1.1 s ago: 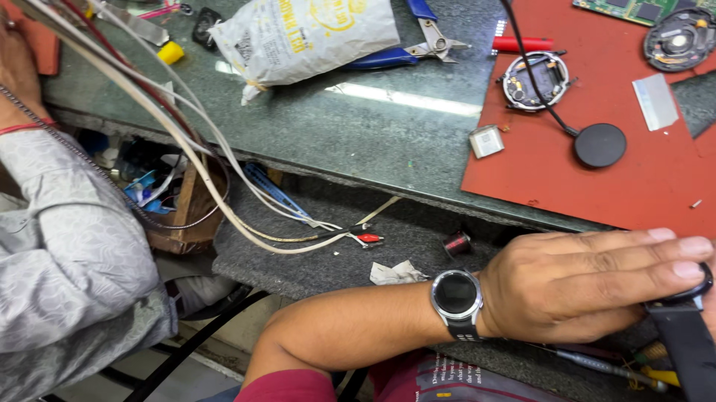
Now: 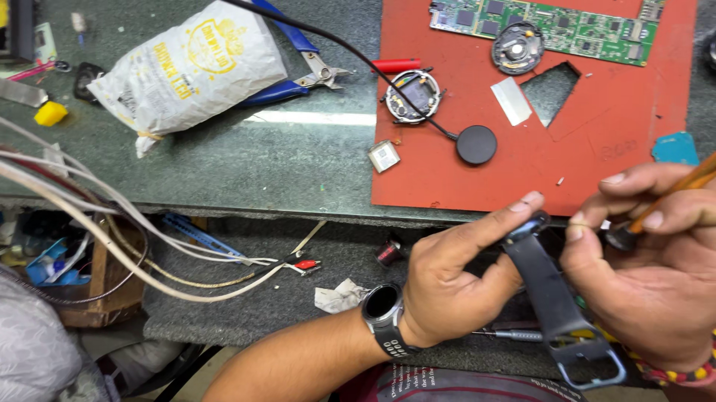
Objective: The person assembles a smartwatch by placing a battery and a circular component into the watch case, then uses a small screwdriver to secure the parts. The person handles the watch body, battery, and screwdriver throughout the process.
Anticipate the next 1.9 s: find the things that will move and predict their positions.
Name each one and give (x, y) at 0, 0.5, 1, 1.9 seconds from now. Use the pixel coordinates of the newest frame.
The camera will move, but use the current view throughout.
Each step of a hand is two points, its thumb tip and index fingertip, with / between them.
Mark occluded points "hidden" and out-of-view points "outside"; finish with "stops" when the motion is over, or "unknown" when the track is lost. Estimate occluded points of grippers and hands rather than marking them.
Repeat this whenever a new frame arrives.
smartwatch with dark strap: (539, 271) (535, 271) (538, 276) (517, 248)
orange-handled tool: (676, 194) (679, 223) (665, 238) (696, 154)
left hand: (530, 256)/(524, 211) (528, 254)/(523, 209) (516, 258)/(528, 220) (509, 245)/(521, 198)
right hand: (573, 237)/(647, 231) (541, 245)/(618, 251) (534, 251)/(592, 269) (600, 207)/(643, 210)

